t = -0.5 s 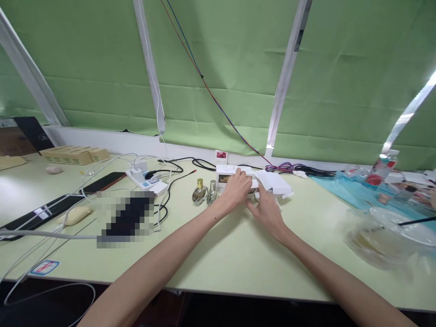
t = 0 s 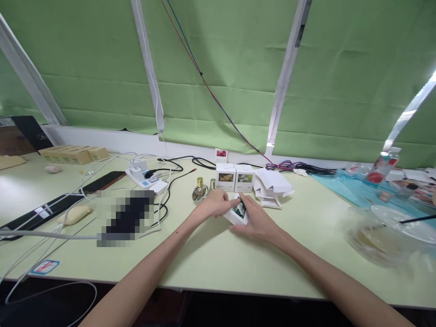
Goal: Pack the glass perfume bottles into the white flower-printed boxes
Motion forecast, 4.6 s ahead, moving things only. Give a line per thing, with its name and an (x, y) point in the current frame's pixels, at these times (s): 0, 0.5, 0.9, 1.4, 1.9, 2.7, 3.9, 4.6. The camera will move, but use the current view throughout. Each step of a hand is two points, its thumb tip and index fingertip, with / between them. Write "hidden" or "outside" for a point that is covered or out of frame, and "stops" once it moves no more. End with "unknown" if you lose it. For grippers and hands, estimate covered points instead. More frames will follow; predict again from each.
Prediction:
left hand: (243, 202)/(227, 210) (243, 214)/(223, 228) (241, 211)/(223, 226) (242, 212)/(223, 224) (243, 210)/(224, 220) (231, 214)/(223, 207) (220, 223)/(222, 211) (234, 217)/(232, 219)
right hand: (233, 227)/(237, 192) (234, 239)/(231, 204) (234, 236)/(232, 203) (234, 235)/(233, 203) (237, 223)/(240, 197) (252, 214)/(262, 216) (240, 234)/(238, 205) (246, 233)/(243, 201)

